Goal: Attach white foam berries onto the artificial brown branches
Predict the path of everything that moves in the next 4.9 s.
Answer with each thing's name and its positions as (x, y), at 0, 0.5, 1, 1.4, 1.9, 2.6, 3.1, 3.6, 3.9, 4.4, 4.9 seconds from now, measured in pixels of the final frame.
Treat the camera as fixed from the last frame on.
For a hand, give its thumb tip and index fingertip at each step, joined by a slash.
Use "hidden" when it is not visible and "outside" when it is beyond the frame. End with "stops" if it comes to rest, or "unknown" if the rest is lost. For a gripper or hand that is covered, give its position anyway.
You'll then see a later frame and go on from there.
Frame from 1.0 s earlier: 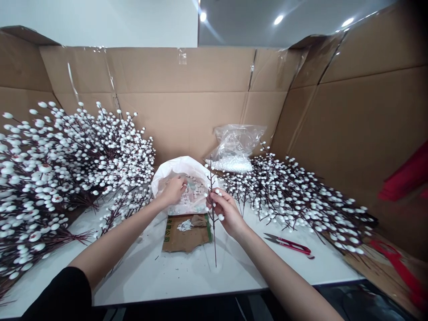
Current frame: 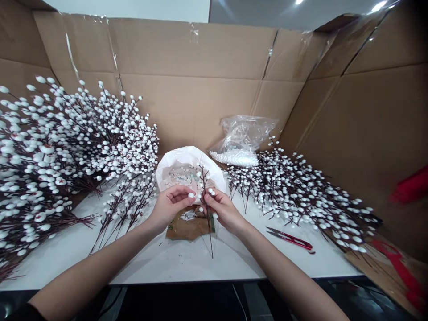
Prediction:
brown branch with white berries: (207, 205) (205, 208) (206, 208) (207, 209) (209, 209) (211, 213) stops
white foam berry: (191, 195) (194, 198) (194, 199) (195, 200) (196, 202) (197, 207) stops
left hand: (195, 199)/(191, 193) (196, 202)/(195, 196) (197, 202)/(196, 198) (197, 203)/(195, 200) (198, 206)/(195, 202) (198, 212)/(198, 207) stops
right hand: (205, 195)/(204, 200) (200, 202)/(201, 206) (200, 202)/(205, 207) (200, 203)/(203, 210) (201, 206)/(207, 213) (201, 211)/(206, 216) (201, 210)/(204, 214) stops

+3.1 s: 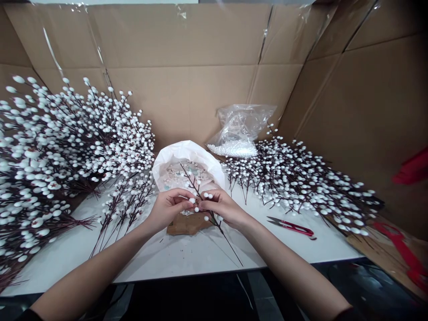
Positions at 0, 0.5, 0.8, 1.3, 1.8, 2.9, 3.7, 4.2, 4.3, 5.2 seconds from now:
brown branch with white berries: (208, 208) (208, 211) (208, 211) (208, 212) (209, 211) (203, 214) (189, 220) (203, 220) (214, 222) (225, 221)
left hand: (194, 204)/(193, 200) (195, 206)/(195, 201) (196, 207)/(195, 202) (196, 208)/(195, 204) (196, 206)/(194, 201) (191, 192)/(189, 193) (194, 204)/(199, 202) (187, 195)/(188, 199) (181, 193)/(182, 196) unknown
right hand: (199, 206)/(202, 209) (198, 207)/(200, 211) (197, 207)/(199, 211) (197, 208)/(200, 212) (198, 205)/(201, 209) (193, 203)/(198, 210) (192, 201)/(185, 193) (205, 193)/(204, 193) (205, 197)/(205, 197) (212, 191)/(213, 191)

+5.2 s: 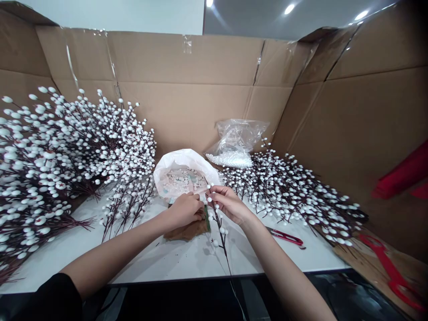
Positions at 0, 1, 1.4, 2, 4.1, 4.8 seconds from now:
brown branch with white berries: (219, 226) (207, 228) (205, 229) (203, 230) (209, 227) (199, 224)
small cardboard glue scraper: hidden (183, 196) (184, 195) (185, 195) (192, 213) (192, 213)
right hand: (207, 197)/(209, 197) (195, 207)/(198, 209) (193, 207)/(197, 209) (191, 210)/(196, 210) (203, 198)/(206, 199) (201, 197)/(205, 201)

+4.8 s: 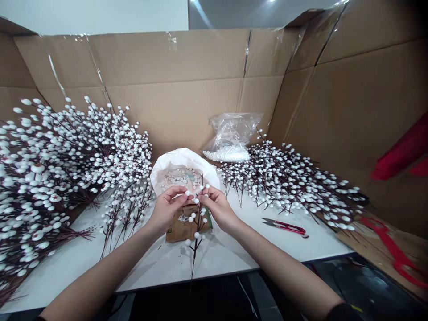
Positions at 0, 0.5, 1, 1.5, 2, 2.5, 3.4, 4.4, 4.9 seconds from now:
brown branch with white berries: (199, 223) (194, 226) (193, 228) (204, 227) (203, 229) (198, 233) (198, 233) (210, 227) (222, 228)
white foam berry: (188, 193) (189, 198) (188, 197) (188, 200) (188, 202) (187, 203) (188, 204) (198, 205) (206, 202)
left hand: (188, 194)/(187, 192) (189, 200)/(186, 199) (188, 200)/(184, 199) (187, 200)/(188, 199) (188, 202)/(188, 200) (188, 202)/(188, 201) (189, 203)/(188, 202) (192, 199)/(194, 197) (194, 211)/(190, 213)
right hand: (198, 195)/(203, 199) (193, 199)/(200, 202) (191, 200)/(200, 203) (192, 204)/(200, 206) (190, 206)/(198, 207) (191, 209)/(195, 213) (191, 208)/(195, 212) (199, 195)/(199, 197) (206, 191)/(206, 196)

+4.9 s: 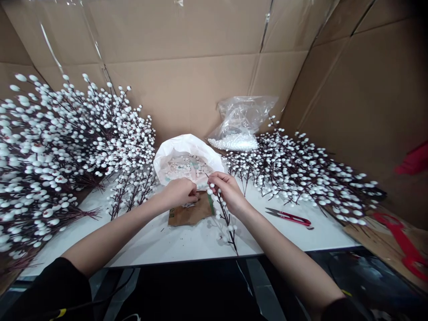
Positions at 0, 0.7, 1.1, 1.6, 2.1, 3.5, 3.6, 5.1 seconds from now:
brown branch with white berries: (225, 217) (223, 221) (222, 223) (221, 222) (222, 223) (222, 225) (221, 225) (228, 215)
small cardboard glue scraper: (194, 197) (186, 183) (190, 188) (191, 188) (190, 188) (189, 188) (188, 187) (191, 204)
white foam berry: (209, 191) (206, 205) (205, 206) (204, 205) (204, 207) (202, 211) (202, 212) (217, 187)
left hand: (197, 199)/(192, 201) (185, 181)/(188, 178) (189, 185)/(192, 183) (190, 186)/(191, 185) (190, 186)/(189, 185) (189, 186)/(186, 186) (188, 185)/(186, 185) (200, 167)/(204, 170)
right hand: (210, 180)/(209, 184) (201, 191)/(204, 196) (197, 194)/(198, 200) (197, 194)/(198, 200) (198, 197)/(200, 202) (198, 203)/(199, 207) (197, 204)/(199, 209) (216, 174)/(215, 181)

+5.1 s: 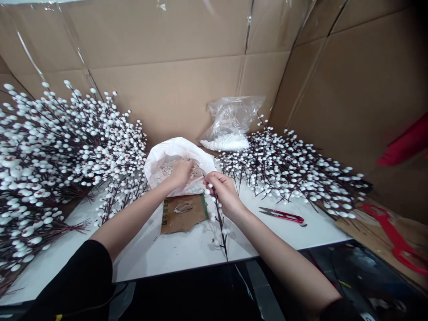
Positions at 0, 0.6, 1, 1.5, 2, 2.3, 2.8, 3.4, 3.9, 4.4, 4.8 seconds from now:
brown branch with white berries: (219, 218) (211, 220) (209, 223) (208, 224) (209, 223) (210, 224) stops
white foam berry: (207, 191) (197, 201) (194, 204) (193, 206) (195, 205) (197, 203) (199, 209) stops
left hand: (192, 170)/(196, 172) (183, 187)/(184, 182) (186, 190)/(184, 187) (185, 191)/(182, 188) (184, 188)/(182, 186) (183, 188)/(183, 185) (185, 191)/(186, 192) stops
right hand: (206, 177)/(205, 184) (194, 186)/(195, 192) (191, 187)/(194, 194) (189, 188)/(196, 197) (189, 189)/(198, 197) (191, 191)/(197, 198) (191, 198)/(194, 203) (192, 197)/(196, 202) stops

